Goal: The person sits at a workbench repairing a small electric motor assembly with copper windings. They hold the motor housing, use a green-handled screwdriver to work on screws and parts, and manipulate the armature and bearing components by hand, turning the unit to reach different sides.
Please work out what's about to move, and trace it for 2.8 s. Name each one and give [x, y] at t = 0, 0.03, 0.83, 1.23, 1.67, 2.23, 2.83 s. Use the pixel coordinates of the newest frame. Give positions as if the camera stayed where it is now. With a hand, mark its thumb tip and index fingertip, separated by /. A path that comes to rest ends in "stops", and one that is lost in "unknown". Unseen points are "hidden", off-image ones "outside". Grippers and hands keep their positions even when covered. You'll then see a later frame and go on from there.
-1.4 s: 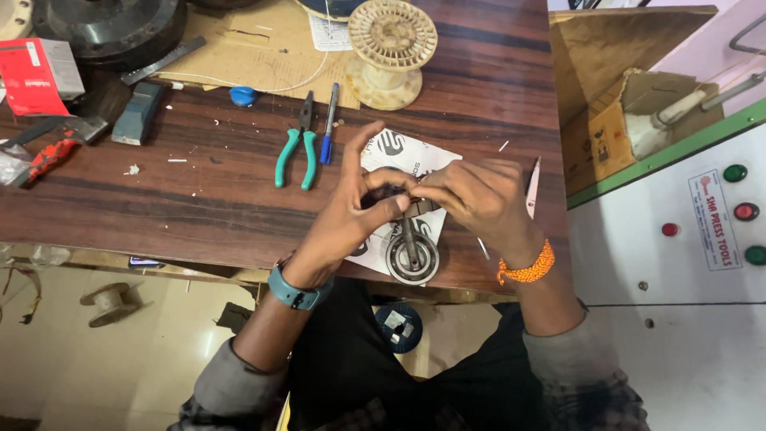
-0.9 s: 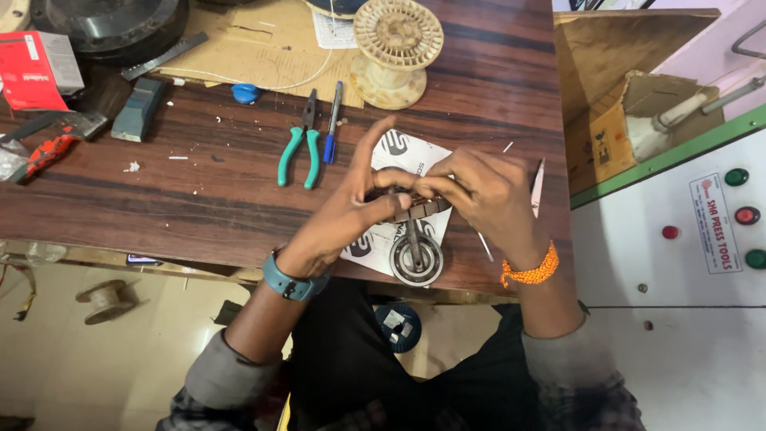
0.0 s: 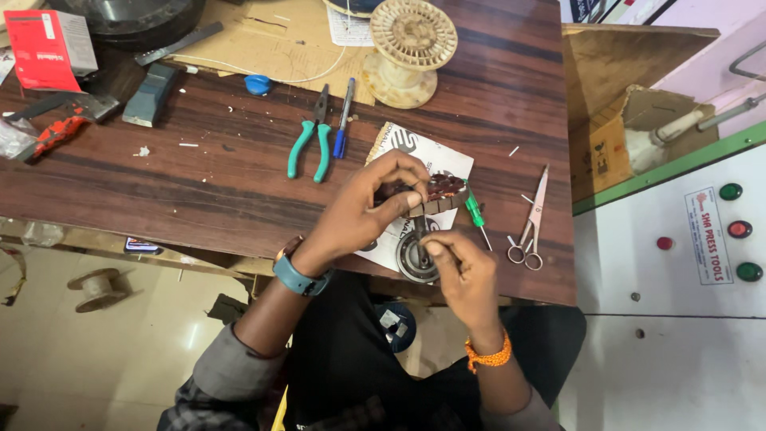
left hand: [420, 199]/[424, 179] [421, 199]/[424, 180] [436, 218]/[420, 187] [436, 215]/[416, 194] [437, 217]/[418, 191] [413, 193]/[389, 129] [420, 199]/[400, 135]
right hand: [431, 244]/[426, 239] [430, 245]/[425, 240] [472, 206]/[476, 195] [464, 190]/[469, 184] [450, 183]/[455, 176] [432, 208]/[445, 199] [442, 241]/[440, 234]

